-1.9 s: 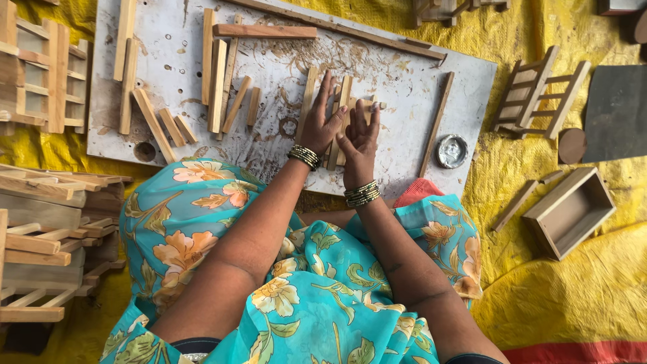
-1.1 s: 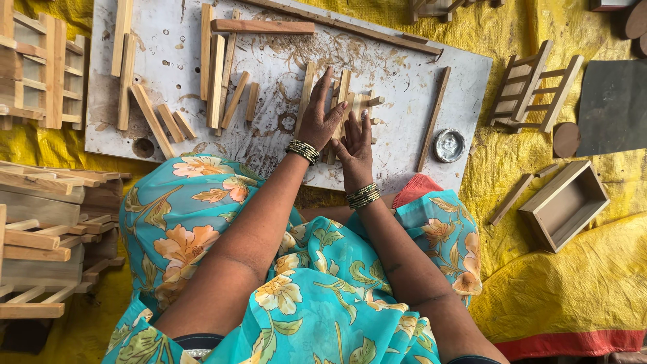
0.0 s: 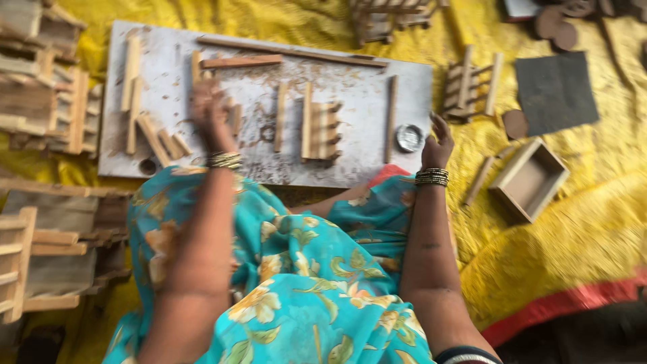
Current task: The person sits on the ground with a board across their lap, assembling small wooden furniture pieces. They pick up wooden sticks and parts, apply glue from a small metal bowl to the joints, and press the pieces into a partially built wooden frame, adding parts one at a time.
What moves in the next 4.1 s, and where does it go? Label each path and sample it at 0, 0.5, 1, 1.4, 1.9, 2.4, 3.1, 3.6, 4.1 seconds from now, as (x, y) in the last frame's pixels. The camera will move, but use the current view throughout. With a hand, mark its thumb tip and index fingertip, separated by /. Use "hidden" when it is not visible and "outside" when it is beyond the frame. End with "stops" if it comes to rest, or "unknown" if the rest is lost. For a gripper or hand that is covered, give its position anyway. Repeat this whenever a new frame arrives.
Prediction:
left hand: (218, 87)/(209, 72) (210, 111)/(215, 107) (217, 114)/(222, 112) (218, 111)/(224, 109) (229, 107)/(235, 105) (233, 105)/(239, 102) (225, 106)/(234, 101) stops
right hand: (424, 134)/(428, 109) (408, 146)/(404, 123) (408, 151)/(399, 129) (410, 135)/(408, 111) (372, 150)/(349, 117) (367, 153)/(333, 127) (357, 141)/(336, 123) (356, 144)/(328, 121) (355, 148)/(327, 118)

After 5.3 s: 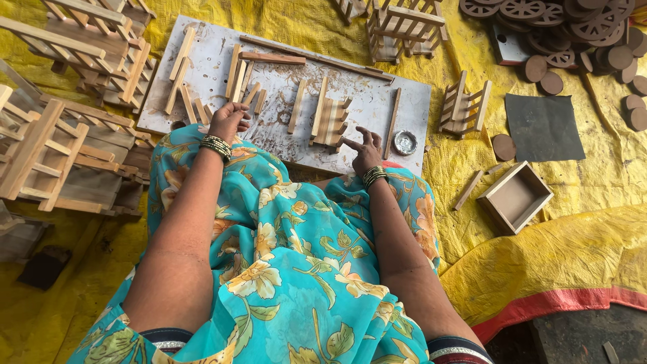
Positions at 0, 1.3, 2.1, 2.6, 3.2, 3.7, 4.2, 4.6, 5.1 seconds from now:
left hand: (251, 98)/(258, 96) (253, 99)/(260, 97) (249, 98)/(257, 96) (248, 99)/(256, 97) (247, 104)/(256, 103) (252, 116)/(259, 117) (255, 124)/(262, 125) stops
right hand: (361, 156)/(338, 136) (363, 157)/(342, 140) (359, 155)/(339, 140) (381, 142)/(385, 113) (448, 152)/(469, 139) (424, 168)/(413, 145) (422, 175)/(417, 150) (411, 172)/(408, 150) (398, 169)/(405, 152)

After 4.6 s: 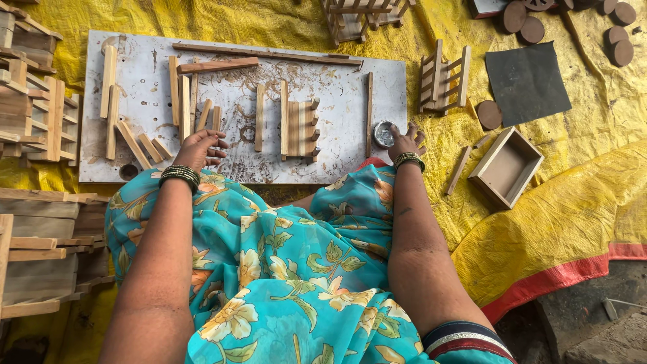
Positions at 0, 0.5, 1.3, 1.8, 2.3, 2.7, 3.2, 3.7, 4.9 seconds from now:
left hand: (221, 132)/(229, 131) (221, 130)/(230, 130) (221, 130)/(230, 131) (221, 130)/(229, 130) (221, 132)/(229, 133) (223, 132)/(231, 133) (223, 133)/(230, 134) (228, 128)/(235, 130) (233, 126)/(240, 129)
right hand: (395, 148)/(388, 124) (381, 148)/(385, 127) (382, 148)/(386, 130) (407, 143)/(396, 126) (386, 146)/(387, 130) (392, 143)/(382, 128) (372, 146)/(374, 130) (377, 132)/(378, 108) (354, 146)/(322, 139)

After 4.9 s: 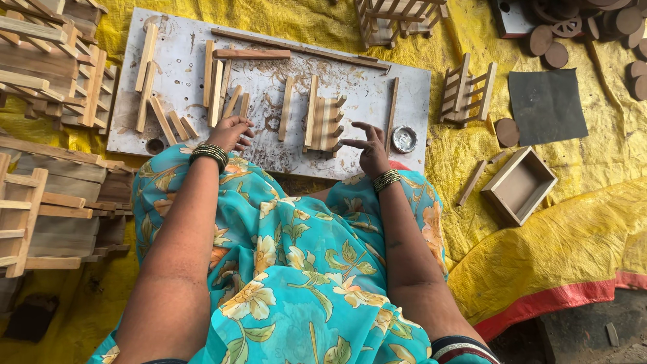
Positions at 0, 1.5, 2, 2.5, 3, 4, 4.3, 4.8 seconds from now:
left hand: (255, 116)/(260, 120) (249, 117)/(254, 120) (250, 118)/(256, 121) (250, 121)/(255, 124) (253, 118)/(257, 122) (250, 118)/(255, 121) (249, 117)/(254, 121) (241, 115)/(249, 117)
right hand: (369, 150)/(339, 139) (364, 141)/(339, 125) (358, 137)/(338, 122) (351, 138)/(340, 122) (360, 144)/(333, 123) (355, 147)/(335, 116) (361, 141)/(342, 113) (356, 138)/(330, 123)

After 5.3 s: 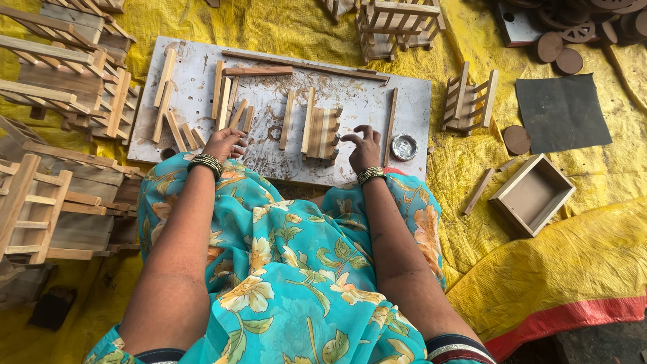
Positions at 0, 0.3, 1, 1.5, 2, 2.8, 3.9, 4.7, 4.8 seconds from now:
left hand: (246, 127)/(254, 129) (244, 126)/(251, 127) (243, 126)/(250, 126) (244, 121)/(252, 121) (198, 103)/(237, 96) (242, 141)/(254, 137) (257, 153)/(266, 154) (264, 150)/(274, 152) (266, 148)/(276, 150)
right hand: (359, 146)/(338, 137) (357, 143)/(337, 132) (354, 144)/(334, 129) (355, 146)/(332, 134) (415, 123)/(420, 100) (485, 160)/(477, 138) (395, 170)/(409, 147) (416, 153)/(408, 142) (416, 150)/(411, 135)

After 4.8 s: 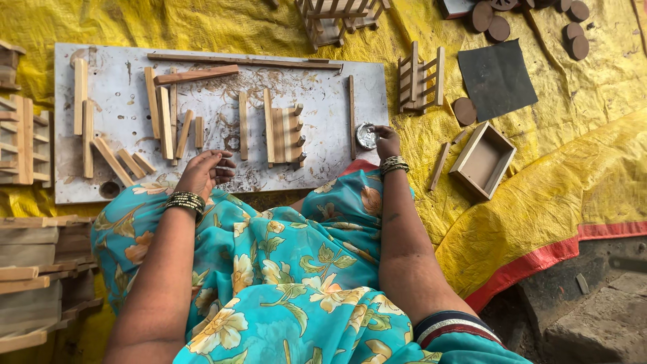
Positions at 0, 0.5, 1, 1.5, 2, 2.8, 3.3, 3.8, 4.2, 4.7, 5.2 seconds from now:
left hand: (219, 152)/(230, 153) (229, 145)/(239, 147) (231, 146)/(240, 148) (232, 145)/(242, 148) (232, 146)/(241, 149) (233, 146)/(242, 149) (234, 147)/(244, 150) (233, 154)/(242, 158) stops
right hand: (373, 130)/(366, 116) (346, 138)/(317, 121) (336, 143)/(304, 133) (335, 143)/(311, 129) (338, 145)/(311, 139) (337, 141)/(315, 136) (333, 126)/(306, 107) (334, 134)/(308, 117) (329, 137)/(304, 119) (326, 136)/(301, 122) (331, 131)/(307, 121)

